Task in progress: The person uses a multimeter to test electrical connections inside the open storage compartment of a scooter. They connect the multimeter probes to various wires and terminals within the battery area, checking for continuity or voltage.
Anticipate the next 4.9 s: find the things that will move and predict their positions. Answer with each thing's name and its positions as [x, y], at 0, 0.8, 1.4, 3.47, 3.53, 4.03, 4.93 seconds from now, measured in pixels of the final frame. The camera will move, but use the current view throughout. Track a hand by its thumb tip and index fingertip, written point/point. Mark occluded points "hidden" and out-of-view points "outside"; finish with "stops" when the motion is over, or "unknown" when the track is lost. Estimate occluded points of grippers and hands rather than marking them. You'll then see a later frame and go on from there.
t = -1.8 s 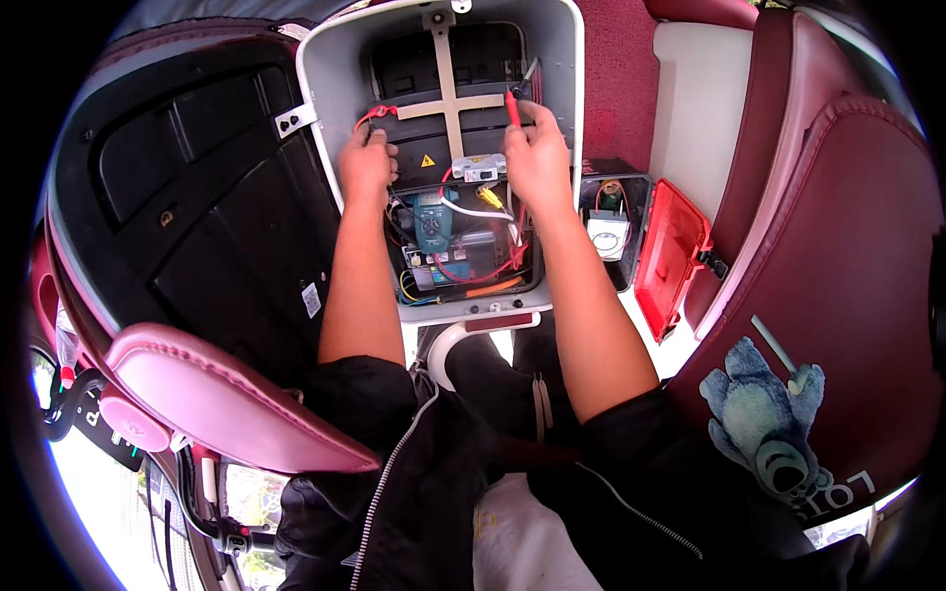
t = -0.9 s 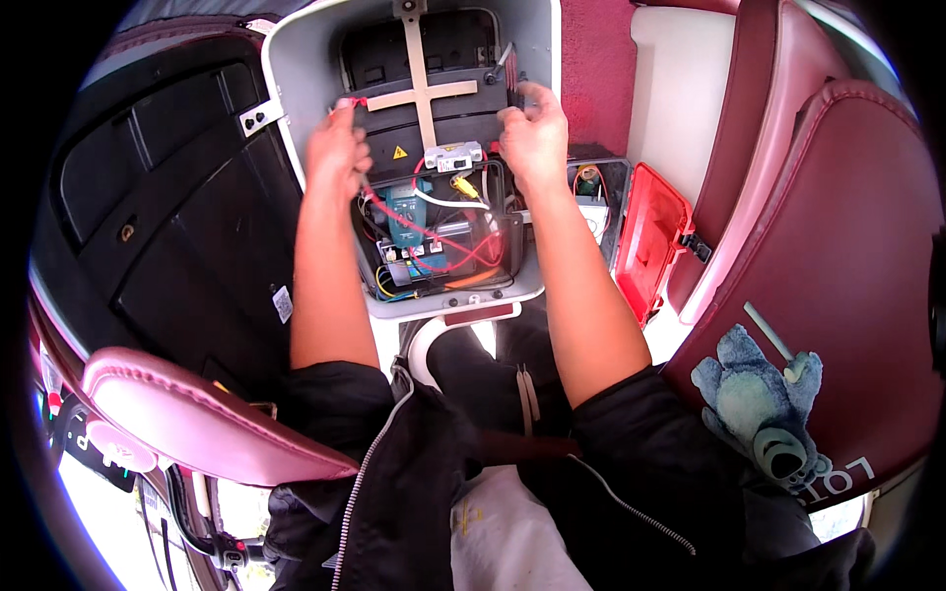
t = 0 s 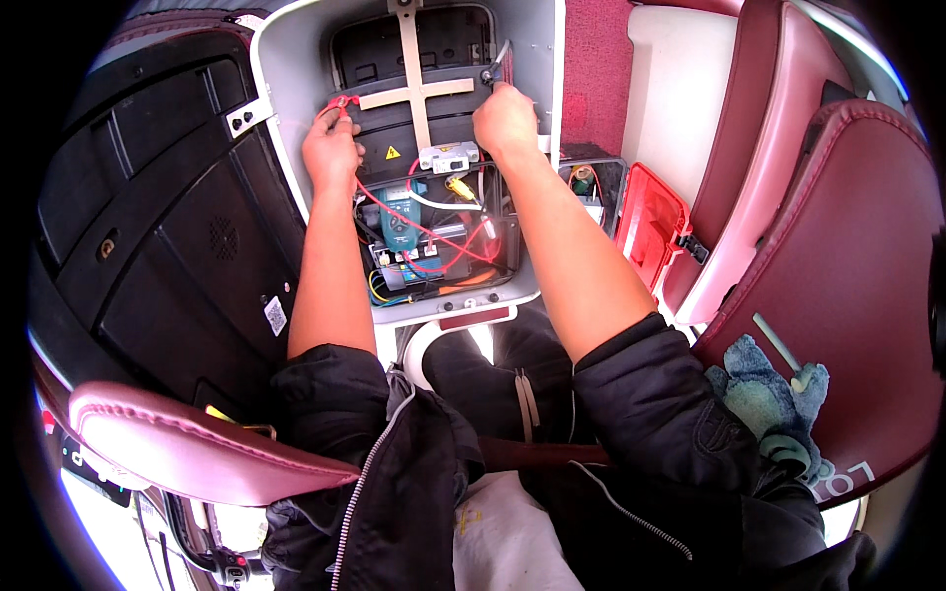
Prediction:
red multimeter probe: [338, 123] [336, 122] [336, 119] [338, 210] [345, 197] [357, 227] [434, 236]
black multimeter probe: [495, 92] [496, 91] [494, 90] outside outside [581, 400] [490, 240]
left hand: [347, 117]/[344, 111] [346, 113]/[345, 109] [346, 112]/[345, 108] [347, 202]/[337, 202] [352, 199]/[340, 195] [366, 222]/[360, 227] [440, 233]/[448, 234]
right hand: [487, 108]/[491, 106] [488, 108]/[491, 104] [488, 107]/[489, 103] [756, 589]/outside outside unknown

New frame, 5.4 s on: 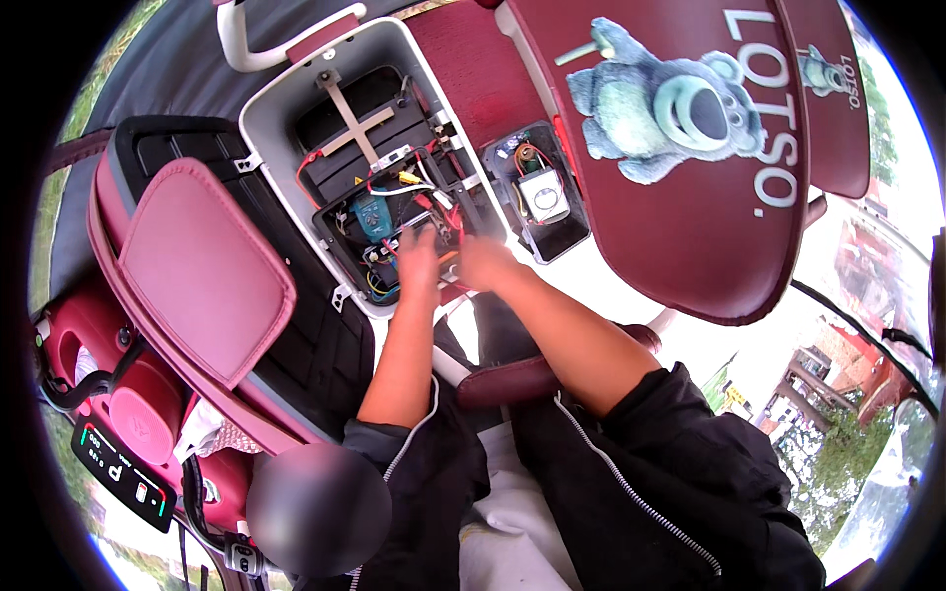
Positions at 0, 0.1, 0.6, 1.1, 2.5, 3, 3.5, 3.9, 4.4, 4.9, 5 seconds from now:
gray analog battery tester: [544, 197] [544, 197] [544, 197] [544, 197] [705, 356] [663, 482] [642, 516] [712, 480] [620, 414] [490, 205] [458, 160]
battery tester probe with red lead: hidden hidden hidden hidden [736, 385] [627, 451] [632, 544] outside [442, 477] [372, 313] [363, 296]
left hand: [427, 225]/[427, 221] [419, 229]/[416, 227] [555, 352]/[545, 327] [559, 347]/[546, 342] [577, 327]/[552, 301] [614, 470]/[610, 436] [635, 541]/[637, 544] [439, 586]/[448, 555] [433, 494]/[434, 468] [360, 311]/[376, 293] [370, 305]/[383, 285]
right hand: [452, 263]/[460, 254] [443, 268]/[450, 252] [625, 248]/[618, 249] [569, 207]/[572, 202] [754, 368]/[753, 357] [706, 499]/[712, 486] [678, 492]/[675, 472] [758, 492]/[758, 478] [706, 410]/[670, 420] [440, 127]/[479, 64] [457, 112]/[486, 70]

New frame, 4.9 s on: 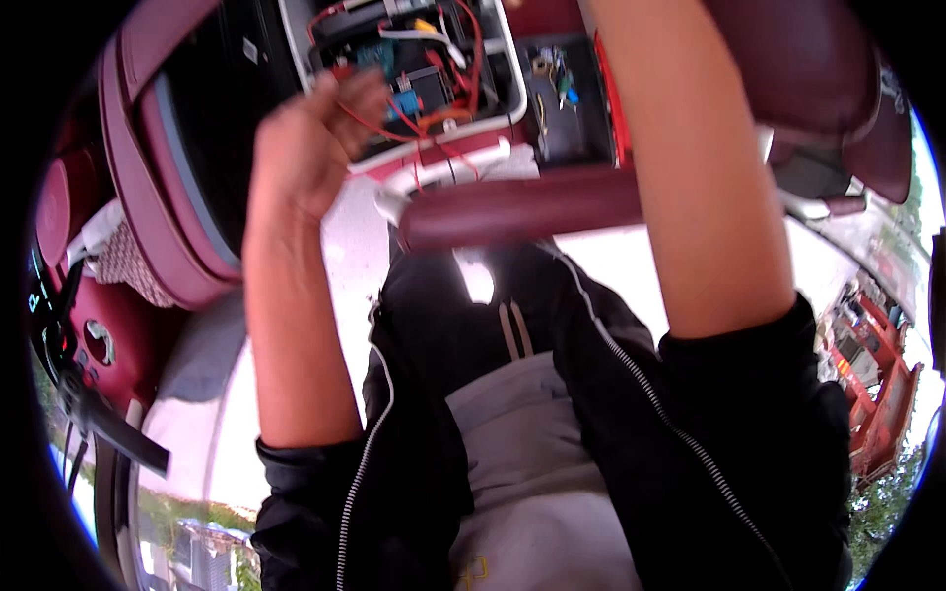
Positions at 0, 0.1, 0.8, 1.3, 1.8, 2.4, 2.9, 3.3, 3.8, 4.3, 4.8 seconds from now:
gray analog battery tester: outside outside outside outside outside outside outside outside outside [381, 14] [354, 65]
battery tester probe with red lead: [333, 96] [332, 83] [317, 21] [316, 25] [321, 35] [322, 39] [323, 42] [324, 44] [324, 42] [319, 34] [285, 82]
left hand: [318, 83]/[347, 76] [335, 90]/[360, 81] [321, 13]/[341, 21] [320, 23]/[328, 25] [316, 34]/[328, 37] [319, 35]/[329, 41] [322, 36]/[330, 42] [322, 40]/[330, 45] [323, 38]/[331, 44] [342, 11]/[357, 21] [327, 70]/[311, 89]

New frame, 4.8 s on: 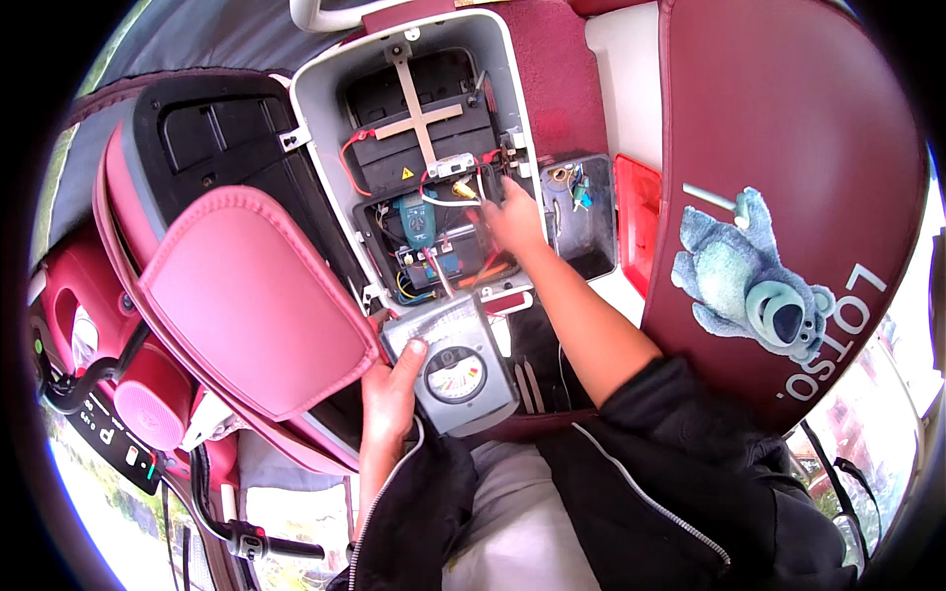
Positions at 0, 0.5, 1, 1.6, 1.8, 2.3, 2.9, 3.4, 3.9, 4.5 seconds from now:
gray analog battery tester: [451, 365] [449, 371] [451, 375] [436, 353] [431, 310] [418, 267] [439, 325] stops
battery tester probe with red lead: [374, 321] [370, 333] [375, 336] [361, 334] [361, 298] [356, 233] [369, 294] [361, 306] [369, 306] [348, 277]
black tool tray with white circuit breaker: [440, 233] [437, 235] [450, 245] [439, 233] [440, 235] [471, 237] [464, 258] [457, 263] [451, 261] [475, 260]
teal digital multimeter: [417, 220] [417, 220] [430, 235] [420, 220] [414, 223] hidden hidden hidden hidden hidden
left hand: [419, 338]/[391, 312] [424, 348]/[391, 312] [424, 350]/[391, 316] [399, 328]/[373, 311] [396, 290]/[388, 276] [385, 238]/[384, 224] [408, 304]/[391, 279] [402, 318]/[380, 292] [410, 322]/[386, 294] [378, 301]/[379, 264]
right hand: [488, 203]/[502, 188] [492, 195]/[495, 187] [512, 209]/[516, 193] [496, 203]/[507, 201] [493, 206]/[503, 203] [515, 205]/[519, 199] [528, 229]/[532, 215] [519, 237]/[517, 213] [451, 200]/[467, 170] [453, 211]/[467, 220]

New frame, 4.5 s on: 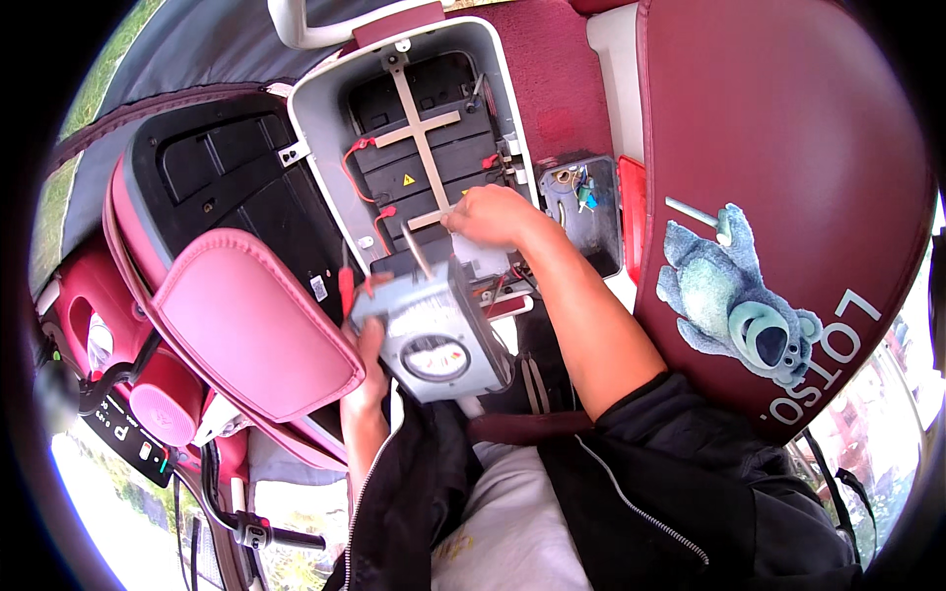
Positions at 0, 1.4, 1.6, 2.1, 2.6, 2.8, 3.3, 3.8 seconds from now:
gray analog battery tester: [429, 337] [434, 178] [439, 179] [439, 188] [392, 187] [401, 194] [389, 202] [396, 195]
battery tester probe with red lead: [346, 287] [373, 168] [378, 162] [405, 134] [475, 153] [487, 181] [498, 185] [497, 183]
black tool tray with white circuit breaker: [473, 266] [451, 267] stops
left hand: [373, 311]/[377, 272] [408, 173]/[395, 157] [414, 182]/[401, 157] [414, 180]/[395, 161] [336, 190]/[367, 169] [348, 188]/[374, 180] [340, 194]/[365, 195] [345, 187]/[370, 191]
right hand: [450, 219]/[465, 227] [412, 103]/[415, 118] [383, 118]/[379, 141] [393, 121]/[396, 129] [457, 148]/[456, 146] [461, 194]/[457, 195] [489, 184]/[480, 195] [489, 181]/[482, 194]

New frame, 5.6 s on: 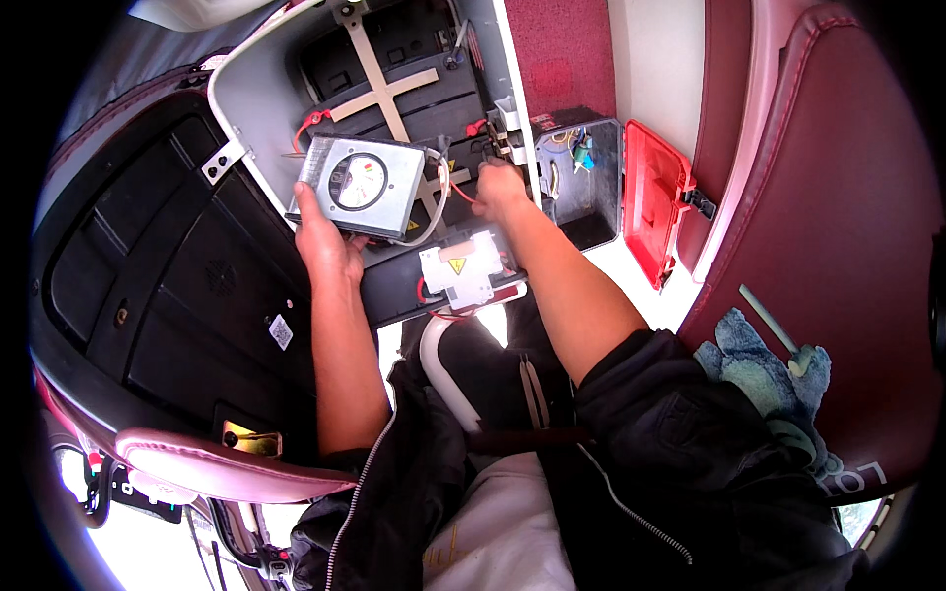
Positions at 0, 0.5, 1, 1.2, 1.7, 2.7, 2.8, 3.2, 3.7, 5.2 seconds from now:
gray analog battery tester: [362, 185] [364, 184] [364, 183] [364, 181] [362, 183] [365, 184] [362, 182] [365, 183] [370, 184] [433, 225]
battery tester probe with red lead: [491, 158] [491, 156] [493, 154] [494, 153] [467, 160] [459, 161] [465, 143] [457, 154] [442, 80] [368, 183]
left hand: [301, 185]/[331, 186] [301, 183]/[329, 187] [301, 183]/[331, 187] [301, 182]/[332, 185] [301, 184]/[330, 189] [299, 184]/[330, 186] [299, 184]/[330, 188] [302, 182]/[333, 189] [326, 179]/[333, 185] [385, 208]/[401, 173]
right hand: [483, 165]/[485, 156] [478, 160]/[474, 161] [479, 160]/[478, 164] [481, 162]/[472, 165] [454, 176]/[464, 170] [449, 181]/[455, 164] [461, 167]/[474, 140] [447, 178]/[457, 146] [438, 101]/[445, 83] [374, 187]/[372, 181]

